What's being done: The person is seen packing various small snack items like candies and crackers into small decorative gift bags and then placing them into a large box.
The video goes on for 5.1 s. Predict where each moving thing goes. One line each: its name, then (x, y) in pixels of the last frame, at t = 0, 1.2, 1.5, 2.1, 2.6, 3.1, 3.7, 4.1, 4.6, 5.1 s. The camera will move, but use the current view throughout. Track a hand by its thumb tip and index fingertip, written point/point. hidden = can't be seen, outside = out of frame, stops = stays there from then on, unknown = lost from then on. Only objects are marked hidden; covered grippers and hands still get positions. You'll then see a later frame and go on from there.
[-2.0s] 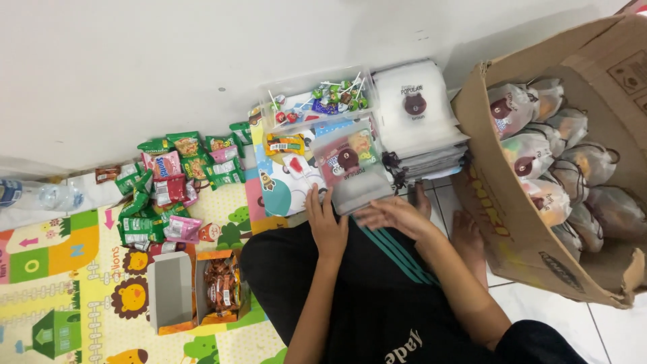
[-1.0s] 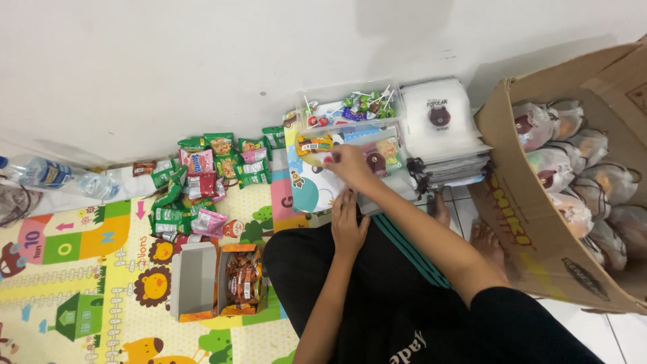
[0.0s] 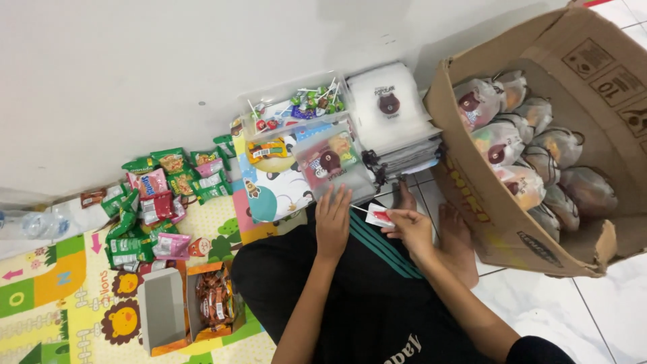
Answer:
translucent drawstring gift bag with bear print: (333, 167) (341, 176) (341, 177) (340, 176) (341, 175) (335, 171) stops
red lollipop in white wrapper: (379, 215) (358, 184) hidden hidden hidden hidden hidden hidden hidden hidden
yellow snack packet: (267, 151) (267, 151) (267, 151) (267, 151) (267, 151) (267, 151) (267, 151) (259, 176) (338, 190) (388, 231)
left hand: (347, 206)/(351, 188) (365, 213)/(370, 197) (366, 213)/(370, 197) (366, 214)/(370, 199) (362, 214)/(360, 197) (340, 210)/(322, 181) (348, 212)/(321, 188) (347, 209)/(323, 189) (345, 208)/(323, 182) (344, 207)/(324, 181)
right hand: (389, 214)/(391, 213) (369, 199)/(369, 196) (366, 200)/(366, 194) (365, 215)/(364, 194) (368, 218)/(367, 200) (368, 204)/(374, 206) (279, 172)/(271, 162) (262, 182)/(264, 168) (348, 181)/(342, 176) (398, 220)/(394, 211)

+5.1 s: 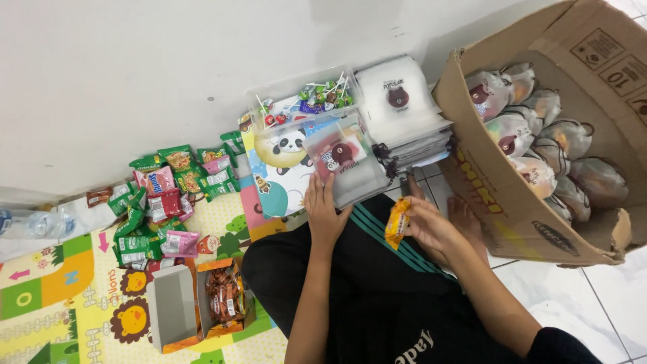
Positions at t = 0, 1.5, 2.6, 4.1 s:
translucent drawstring gift bag with bear print: (346, 162) (346, 162) (343, 158) (334, 148)
yellow snack packet: (397, 222) (395, 214) (351, 174) hidden
left hand: (352, 200)/(332, 174) (354, 201)/(334, 174) (343, 195)/(341, 174) (301, 212)/(301, 203)
right hand: (408, 211)/(403, 202) (397, 226)/(391, 200) (348, 188)/(352, 182) (395, 152)/(389, 156)

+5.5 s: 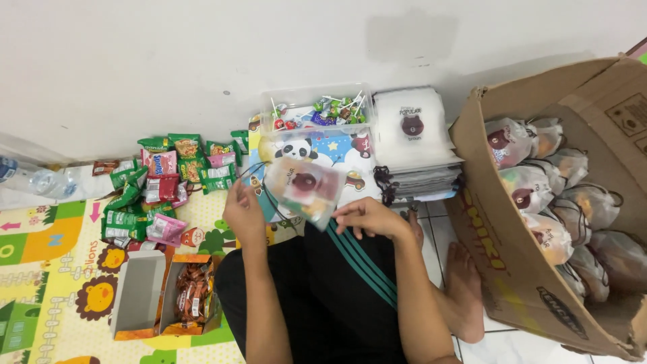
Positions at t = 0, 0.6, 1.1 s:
translucent drawstring gift bag with bear print: (303, 188) (299, 187) (303, 172)
left hand: (252, 189)/(244, 181) (309, 221)/(306, 212) (279, 206)/(273, 201)
right hand: (343, 217)/(338, 210) (339, 197)/(335, 188) (339, 194)/(337, 190)

